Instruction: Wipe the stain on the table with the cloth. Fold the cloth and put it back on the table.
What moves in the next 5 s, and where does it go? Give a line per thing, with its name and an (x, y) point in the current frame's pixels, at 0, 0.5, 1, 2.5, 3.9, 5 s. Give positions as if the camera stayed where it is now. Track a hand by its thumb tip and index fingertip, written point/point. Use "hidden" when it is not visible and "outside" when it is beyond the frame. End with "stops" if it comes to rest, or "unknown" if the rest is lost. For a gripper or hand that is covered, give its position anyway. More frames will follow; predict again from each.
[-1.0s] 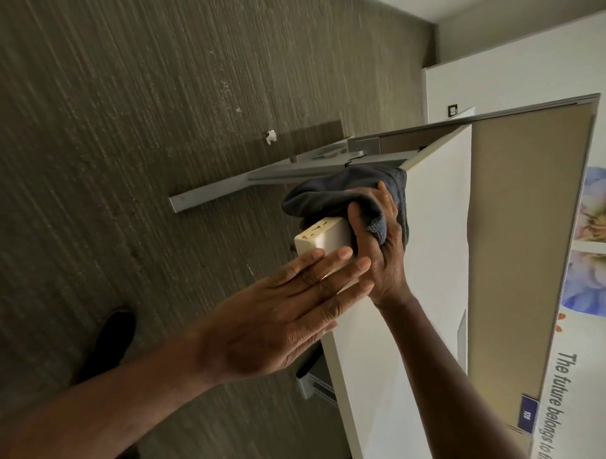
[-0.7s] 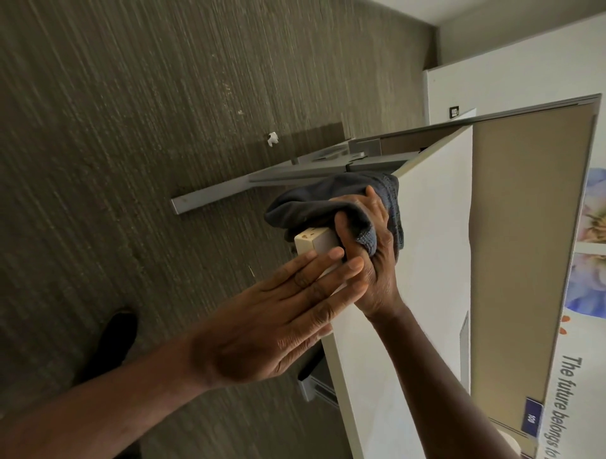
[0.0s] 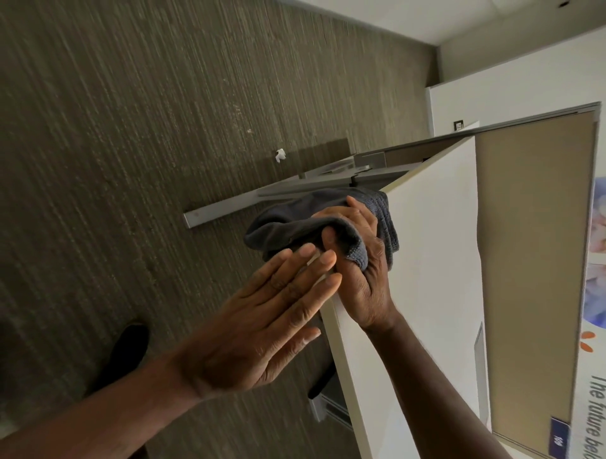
dark blue-gray cloth: (322, 218) (348, 234) (336, 268) outside outside (534, 242)
left hand: (315, 319)/(326, 264) (301, 320)/(309, 259) (308, 321)/(273, 239) outside outside/(545, 231) (550, 206)/(540, 195)
right hand: (340, 222)/(318, 212) (332, 248)/(298, 234) (346, 285)/(293, 260) (596, 434)/(496, 421) outside (568, 270)/(559, 262)

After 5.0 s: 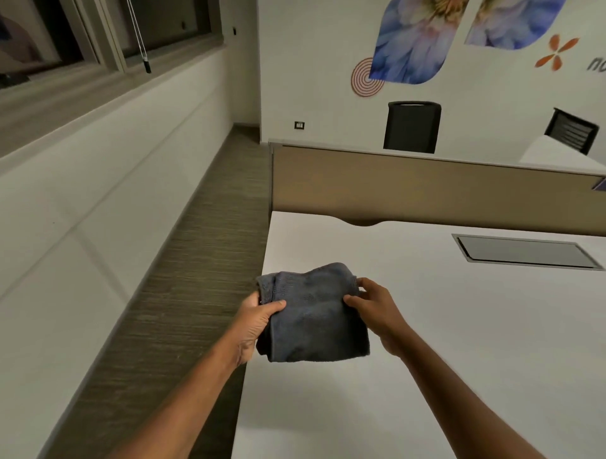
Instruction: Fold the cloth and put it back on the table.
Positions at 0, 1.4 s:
dark blue-gray cloth: (313, 314) (319, 246)
left hand: (287, 300)/(284, 290) (303, 239)/(299, 225)
right hand: (346, 294)/(345, 283) (343, 238)/(343, 223)

